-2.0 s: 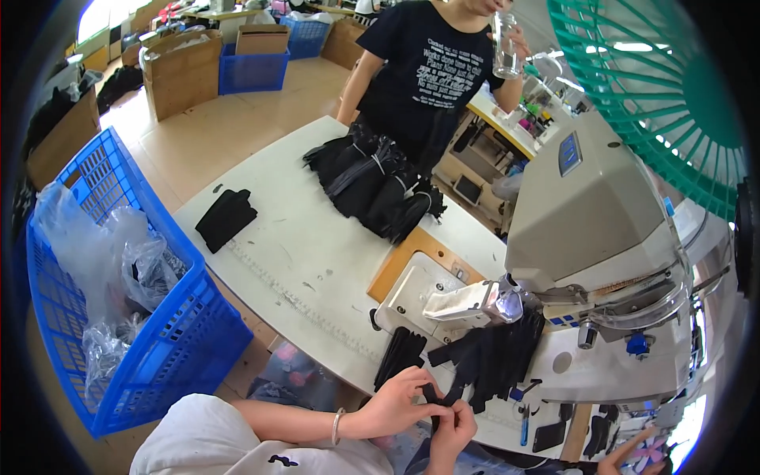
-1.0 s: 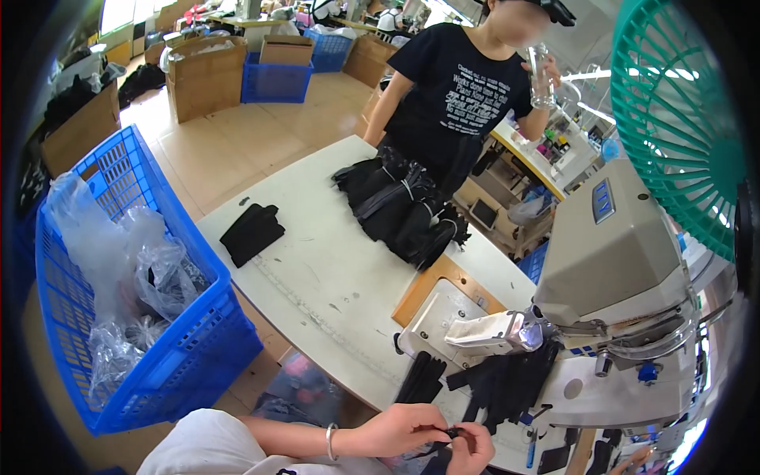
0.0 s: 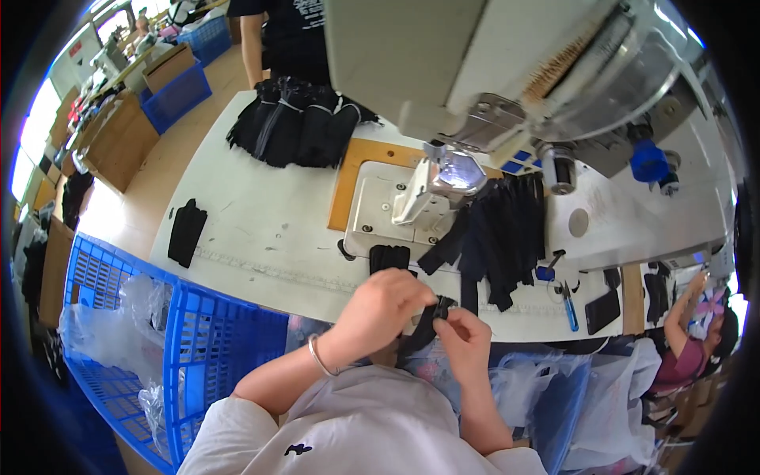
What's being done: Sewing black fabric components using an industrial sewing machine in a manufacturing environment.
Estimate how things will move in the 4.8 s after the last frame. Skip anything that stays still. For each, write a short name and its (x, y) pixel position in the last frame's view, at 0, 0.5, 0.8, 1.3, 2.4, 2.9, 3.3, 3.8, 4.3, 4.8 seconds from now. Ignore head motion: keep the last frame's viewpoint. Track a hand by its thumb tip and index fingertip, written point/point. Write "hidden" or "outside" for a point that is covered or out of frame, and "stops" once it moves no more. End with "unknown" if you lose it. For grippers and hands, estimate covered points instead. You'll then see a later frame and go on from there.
black zipper strip: (427, 323) (439, 315) (430, 304) (430, 304) (428, 238) (425, 236) (418, 244) (424, 239) (421, 239) (423, 217)
left hand: (424, 299)/(423, 293) (412, 259)/(412, 250) (421, 273)/(425, 265) (423, 280)/(425, 263) (424, 181)/(422, 181) (423, 159)/(421, 170) (423, 204)/(412, 199) (420, 220)/(419, 221) (423, 216)/(417, 223) (424, 167)/(421, 172)
right hand: (435, 327)/(436, 322) (445, 314)/(446, 309) (436, 297)/(440, 292) (433, 292)/(439, 289) (429, 220)/(433, 225) (432, 204)/(434, 209) (433, 233)/(436, 229) (427, 266)/(428, 255) (427, 263)/(426, 275) (436, 205)/(432, 220)

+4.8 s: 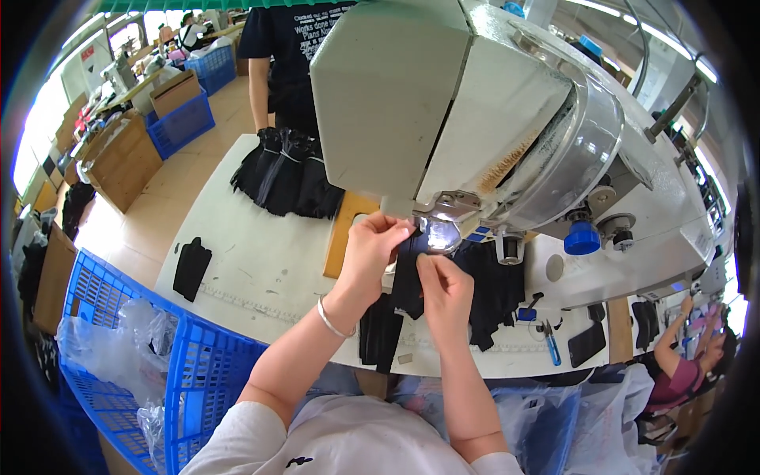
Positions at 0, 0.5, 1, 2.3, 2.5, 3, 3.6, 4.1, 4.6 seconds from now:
black zipper strip: (408, 271) (409, 248) (319, 292) (304, 297) stops
black zipper strip: hidden hidden hidden (406, 344) (419, 381) (416, 368) (413, 356) (414, 354) (416, 344)
left hand: (410, 225)/(408, 229) (391, 194)/(392, 190) (309, 272)/(301, 261) (398, 329)/(393, 328) (411, 378)/(413, 367) (391, 307)/(390, 292) (408, 322)/(411, 316) (405, 328)/(407, 313) (407, 305)/(407, 293)
right hand: (421, 260)/(417, 272) (431, 315)/(428, 316) (467, 287)/(479, 276) (422, 367)/(428, 366) (420, 390)/(423, 383) (420, 359)/(424, 358) (418, 343)/(418, 338) (416, 338)/(419, 336) (419, 324)/(417, 325)

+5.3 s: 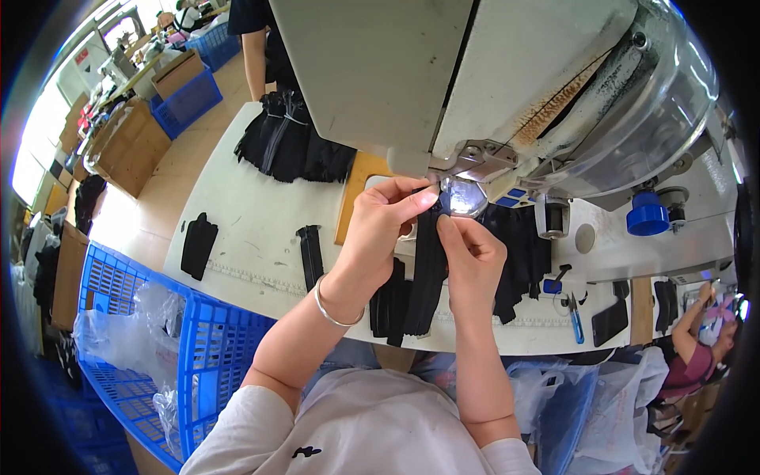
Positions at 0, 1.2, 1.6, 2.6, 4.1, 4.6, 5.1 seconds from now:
black zipper strip: (427, 267) (424, 254) (423, 253) (435, 205) (303, 271) stops
black zipper strip: hidden hidden hidden hidden (473, 301) (422, 351) (427, 355)
left hand: (434, 192)/(432, 188) (422, 241)/(418, 238) (418, 237)/(417, 241) (414, 161)/(412, 159) (476, 310)/(479, 289) (424, 349)/(416, 335) (412, 339)/(414, 328)
right hand: (442, 221)/(436, 226) (430, 281)/(428, 279) (428, 279)/(430, 282) (476, 268)/(476, 264) (474, 303)/(475, 298) (432, 364)/(437, 362) (430, 347)/(435, 346)

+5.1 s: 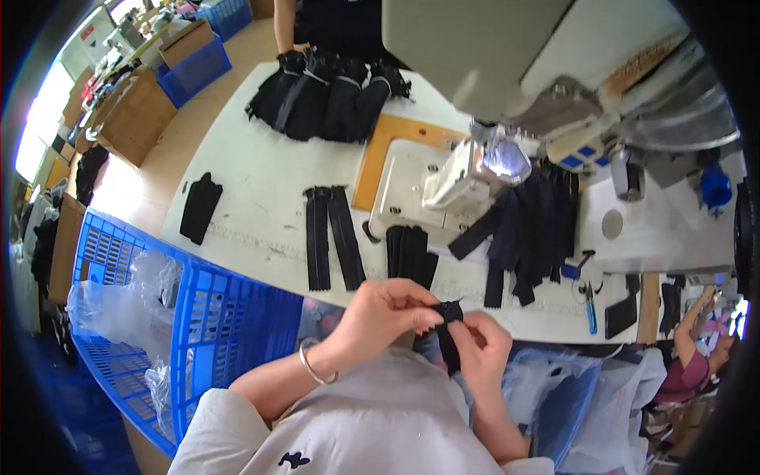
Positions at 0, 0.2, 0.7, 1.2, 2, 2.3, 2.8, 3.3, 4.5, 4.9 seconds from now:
black zipper strip: (449, 335) (442, 338) (464, 321) (464, 319) (465, 310) (459, 308) (463, 249) (465, 237) (461, 218) (465, 192)
left hand: (435, 316)/(438, 304) (434, 305)/(433, 309) (422, 246)/(424, 225) (445, 251)/(447, 242) (452, 273)/(455, 252) (456, 259)/(456, 240) (465, 176)/(467, 167) (469, 151)/(467, 156) (464, 193)/(455, 199) (462, 140)/(460, 143)
right hand: (452, 326)/(456, 325) (447, 323)/(451, 318) (468, 305)/(475, 302) (471, 298)/(475, 292) (465, 282)/(470, 279) (468, 273)/(469, 269) (470, 219)/(471, 223) (476, 197)/(473, 200) (465, 235)/(463, 245) (476, 187)/(471, 197)

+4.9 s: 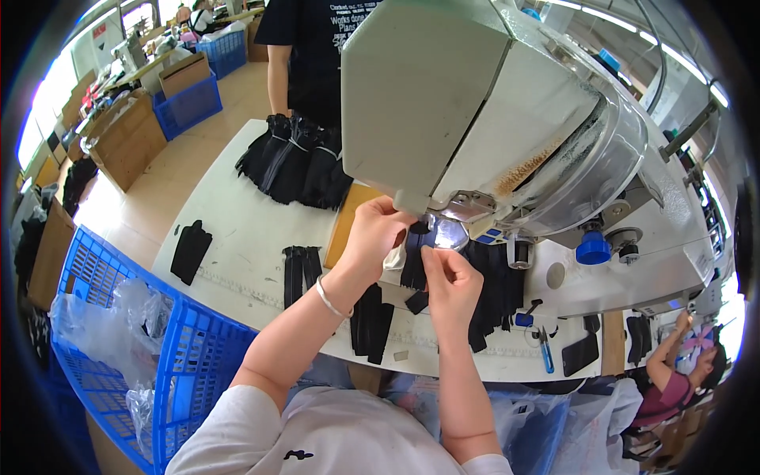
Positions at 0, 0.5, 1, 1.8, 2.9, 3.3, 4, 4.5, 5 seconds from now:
black zipper strip: (416, 255) (407, 233) (296, 262) hidden hidden hidden hidden hidden hidden
black zipper strip: hidden hidden hidden hidden (517, 324) (410, 346) (410, 353) (420, 351) (420, 355)
left hand: (416, 211)/(414, 214) (394, 183)/(391, 192) (319, 275)/(313, 279) (312, 298)/(316, 275) (485, 304)/(500, 280) (412, 358)/(409, 353) (390, 306)/(377, 289) (413, 301)/(409, 294) (412, 326)/(415, 312)
right hand: (424, 251)/(422, 259) (428, 314)/(423, 314) (417, 336)/(411, 338) (487, 290)/(502, 275) (516, 321)/(512, 327) (416, 362)/(427, 365) (413, 344)/(422, 350) (431, 344)/(439, 341) (422, 338)/(427, 338)

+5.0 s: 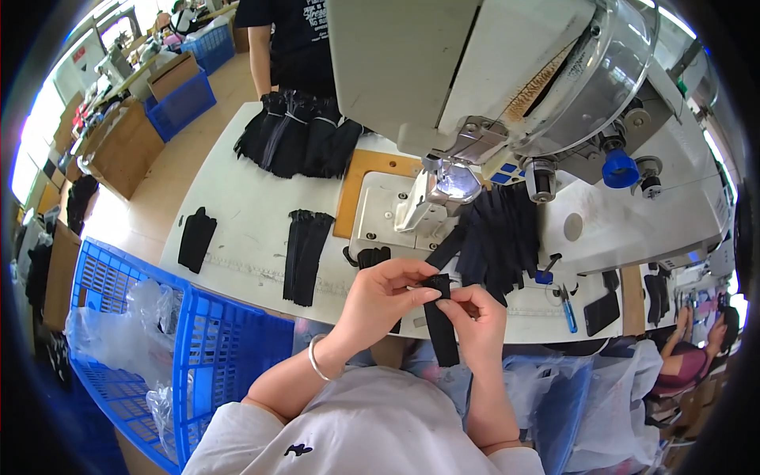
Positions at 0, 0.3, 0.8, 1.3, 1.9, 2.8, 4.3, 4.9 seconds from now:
black zipper strip: (441, 318) (442, 310) (442, 284) (431, 247) (420, 235) (423, 237) (308, 238) (300, 256)
left hand: (430, 287)/(432, 272) (429, 279)/(428, 262) (429, 243)/(429, 229) (430, 183)/(429, 179) (422, 210)/(415, 199) (424, 208)/(418, 214) (316, 244)/(308, 239) (492, 267)/(494, 229)
right hand: (442, 300)/(447, 299) (443, 287)/(449, 285) (443, 260)/(443, 262) (444, 204)/(440, 217) (430, 235)/(431, 240) (428, 249)/(429, 257) (513, 218)/(514, 217) (571, 246)/(559, 249)

